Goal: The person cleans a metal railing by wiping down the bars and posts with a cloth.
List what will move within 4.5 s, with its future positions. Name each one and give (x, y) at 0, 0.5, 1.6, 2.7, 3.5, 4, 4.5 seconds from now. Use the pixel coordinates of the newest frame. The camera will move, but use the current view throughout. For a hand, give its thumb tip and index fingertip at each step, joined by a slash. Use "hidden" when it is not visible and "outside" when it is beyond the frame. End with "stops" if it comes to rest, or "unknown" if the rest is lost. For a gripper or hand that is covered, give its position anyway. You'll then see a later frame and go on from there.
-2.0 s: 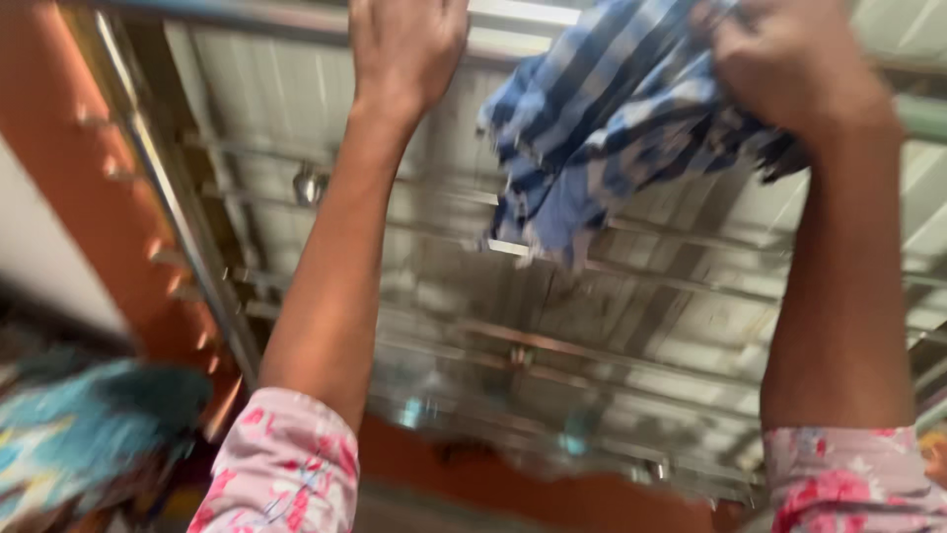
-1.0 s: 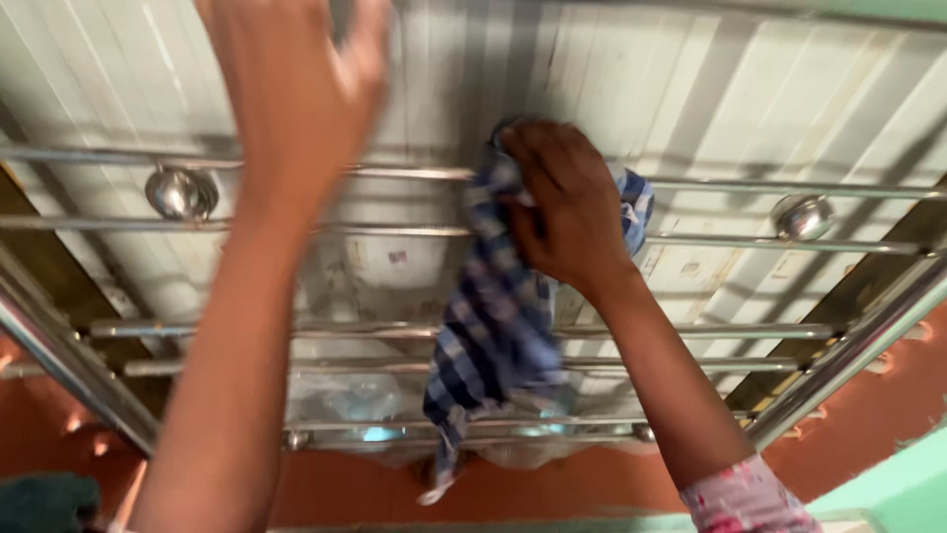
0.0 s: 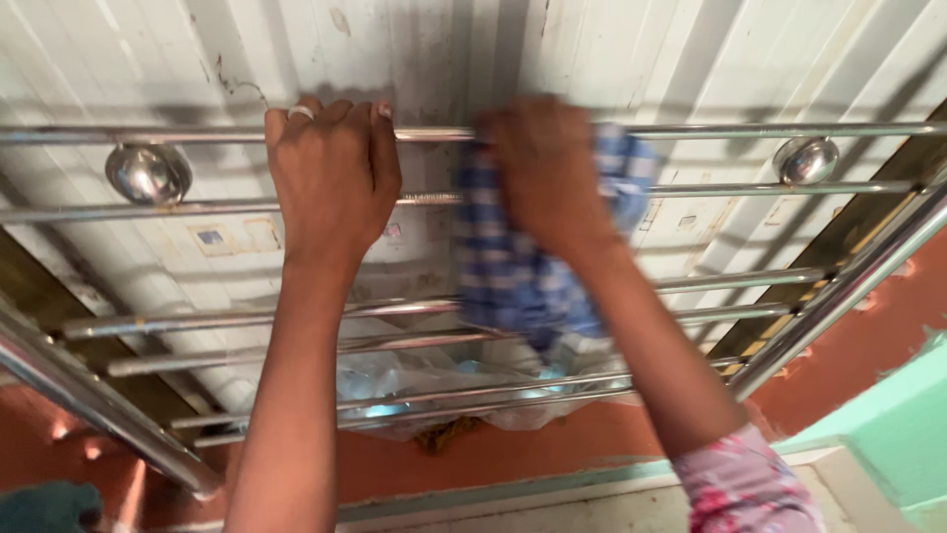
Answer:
blue and white checkered cloth: (525, 259) (603, 242) (678, 249) (695, 272) (862, 258) (837, 266) (828, 280)
left hand: (377, 104)/(373, 145) (388, 105)/(380, 137) (386, 112)/(383, 142) (454, 123)/(437, 147) (606, 122)/(552, 164) (574, 132)/(537, 170) (570, 125)/(530, 161)
right hand: (499, 150)/(487, 116) (613, 155)/(609, 120) (713, 161)/(701, 125) (684, 187)/(673, 109) (941, 176)/(911, 123) (929, 173)/(920, 127) (930, 173)/(920, 122)

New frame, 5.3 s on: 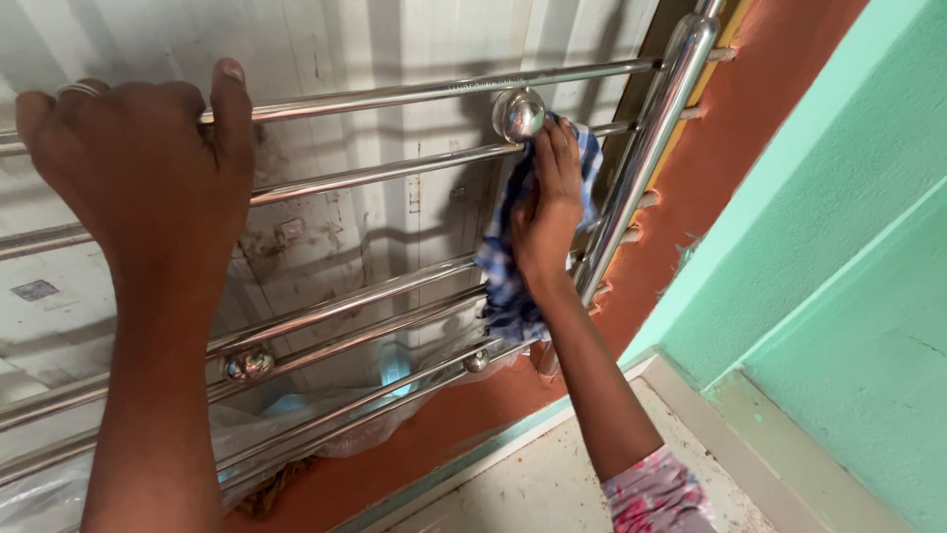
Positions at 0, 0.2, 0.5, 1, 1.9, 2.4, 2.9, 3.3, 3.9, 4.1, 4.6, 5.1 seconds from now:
blue and white checkered cloth: (515, 237) (549, 261) (526, 237) (481, 238) (228, 349) (213, 280) (244, 344) (25, 348) (146, 344) outside outside outside
left hand: (212, 113)/(190, 166) (214, 116)/(192, 172) (212, 110)/(190, 163) (208, 95)/(179, 143) outside outside outside outside outside outside outside outside
right hand: (556, 187)/(548, 133) (591, 165)/(579, 115) (551, 194)/(548, 124) (450, 236)/(440, 172) (234, 235)/(175, 191) (135, 273)/(15, 224) (266, 247)/(180, 189) outside (117, 268)/outside outside outside outside

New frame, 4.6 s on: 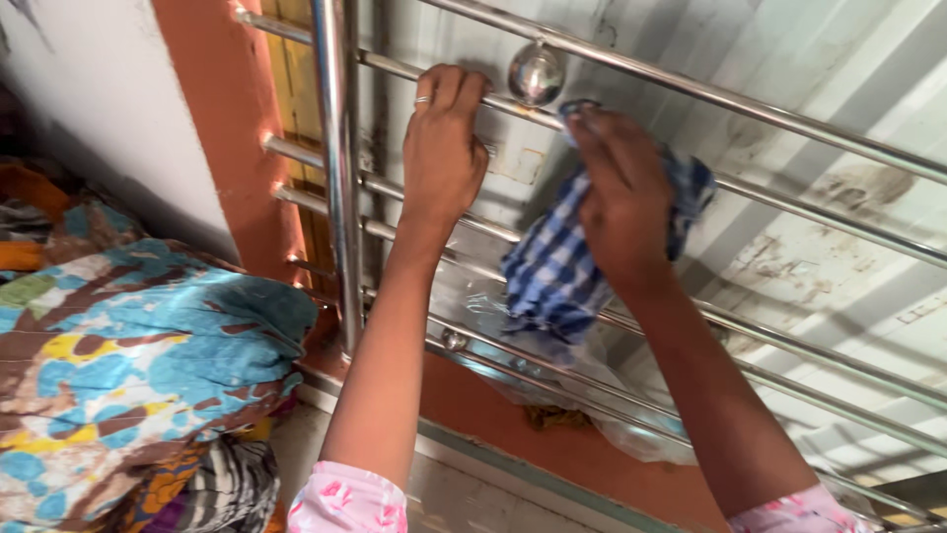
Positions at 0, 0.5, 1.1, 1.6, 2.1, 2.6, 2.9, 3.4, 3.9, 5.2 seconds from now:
blue and white checkered cloth: (570, 252) (526, 227) (568, 238) (537, 229) (552, 232) (534, 226) (528, 231) (530, 228) (521, 226) (406, 215)
left hand: (455, 137)/(482, 87) (470, 137)/(492, 89) (469, 138)/(496, 94) (541, 113)/(492, 105) (520, 114)/(489, 103) (518, 111)/(486, 104) (516, 114)/(482, 102) (477, 102)/(479, 98) (473, 115)/(471, 89) (329, 102)/(282, 89)
right hand: (602, 169)/(574, 110) (523, 137)/(503, 99) (612, 142)/(597, 111) (584, 99)/(581, 71) (573, 114)/(571, 87) (572, 103)/(571, 83) (572, 133)/(573, 94) (515, 146)/(495, 120) (483, 104)/(468, 81) (417, 118)/(376, 37)

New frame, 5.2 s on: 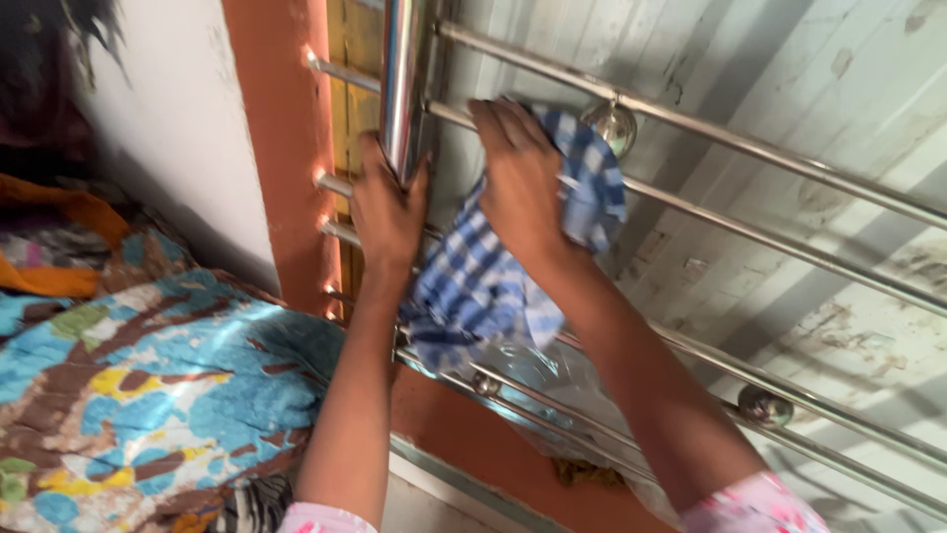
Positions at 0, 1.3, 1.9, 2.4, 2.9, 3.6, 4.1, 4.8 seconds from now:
blue and white checkered cloth: (488, 259) (480, 234) (469, 235) (464, 251) (473, 238) (476, 249) (469, 250) (481, 253)
left hand: (426, 153)/(387, 140) (431, 171)/(397, 151) (426, 172)/(396, 146) (426, 172)/(397, 150) (430, 168)/(400, 151) (426, 168)/(393, 147) (425, 175)/(393, 147) (422, 168)/(391, 145)
right hand: (506, 170)/(481, 100) (459, 141)/(441, 100) (446, 132)/(448, 109) (458, 141)/(452, 102) (443, 122)/(450, 101) (485, 151)/(474, 104) (450, 128)/(448, 91) (470, 150)/(456, 96)

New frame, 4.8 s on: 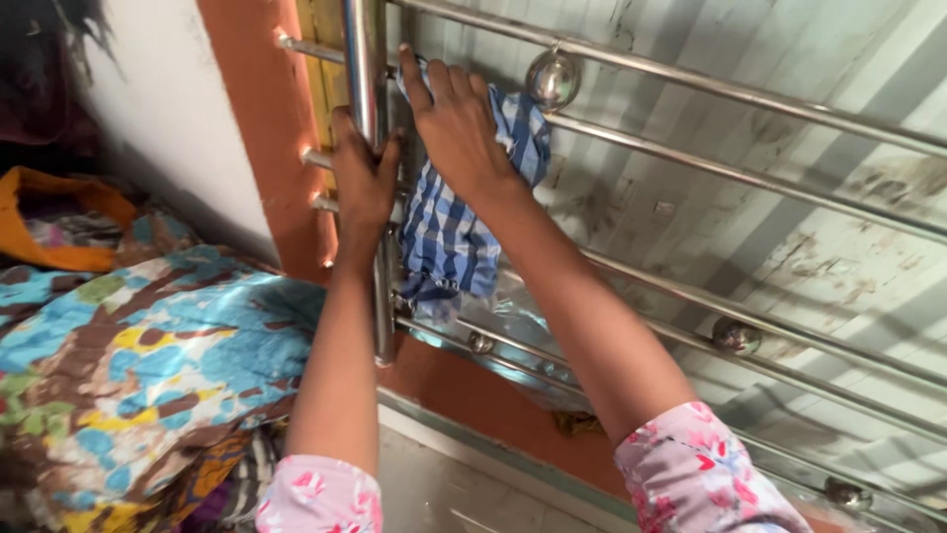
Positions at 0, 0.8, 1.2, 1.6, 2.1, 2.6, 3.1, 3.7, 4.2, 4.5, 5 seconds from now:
blue and white checkered cloth: (456, 215) (431, 262) (447, 276) (443, 271) (459, 282) (471, 282) (455, 276) (545, 316) (612, 327) (646, 335) (694, 362)
left hand: (395, 137)/(365, 117) (381, 115)/(375, 123) (384, 116)/(376, 122) (381, 117)/(375, 120) (383, 121)/(378, 123) (395, 125)/(387, 127) (385, 129)/(376, 128) (473, 178)/(466, 156) (552, 207)/(527, 229) (544, 214)/(523, 240) (535, 218)/(518, 239)
right hand: (438, 115)/(419, 64) (405, 182)/(407, 153) (433, 209)/(432, 192) (405, 216)/(393, 188) (455, 224)/(428, 182) (481, 226)/(462, 193) (446, 210)/(438, 184) (517, 244)/(514, 226) (631, 269)/(610, 230) (621, 279)/(619, 244) (725, 332)/(702, 285)

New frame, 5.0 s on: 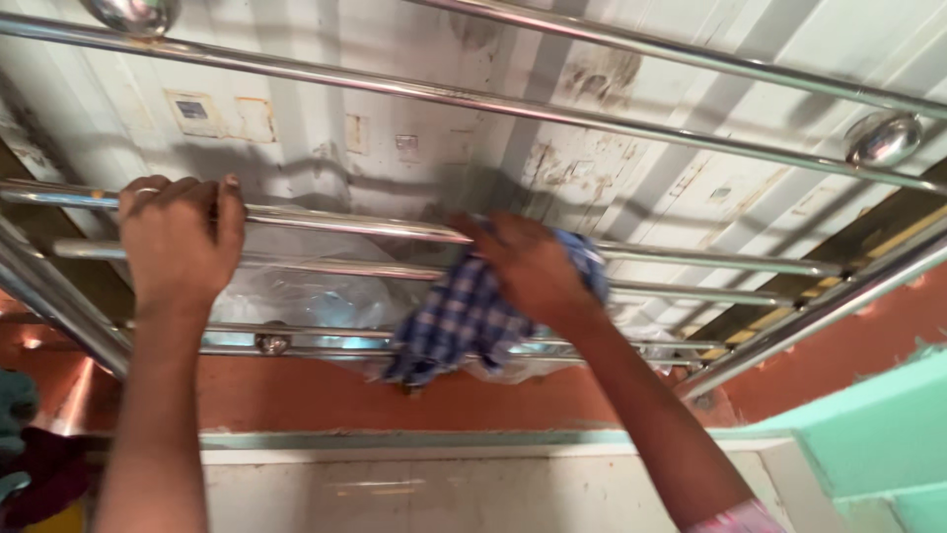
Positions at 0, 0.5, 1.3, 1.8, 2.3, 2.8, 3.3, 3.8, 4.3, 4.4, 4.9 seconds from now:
blue and white checkered cloth: (476, 303) (486, 307) (530, 308) (662, 305) (554, 310) (725, 318) (627, 322) (742, 330) (680, 326) (713, 329) (734, 327)
left hand: (225, 184)/(220, 217) (474, 196)/(469, 184) (582, 193)/(564, 192) (577, 180)/(565, 218) (567, 191)/(534, 230) (590, 212)/(557, 239) (632, 243)/(615, 244) (687, 238)/(657, 264) stops
right hand: (501, 258)/(461, 215) (475, 246)/(473, 221) (537, 252)/(545, 242) (664, 242)/(672, 239) (575, 245)/(582, 237) (770, 242)/(761, 241) (654, 251)/(656, 246) (801, 248)/(779, 256) (730, 257)/(723, 258) (774, 252)/(760, 255) (762, 243)/(770, 256)

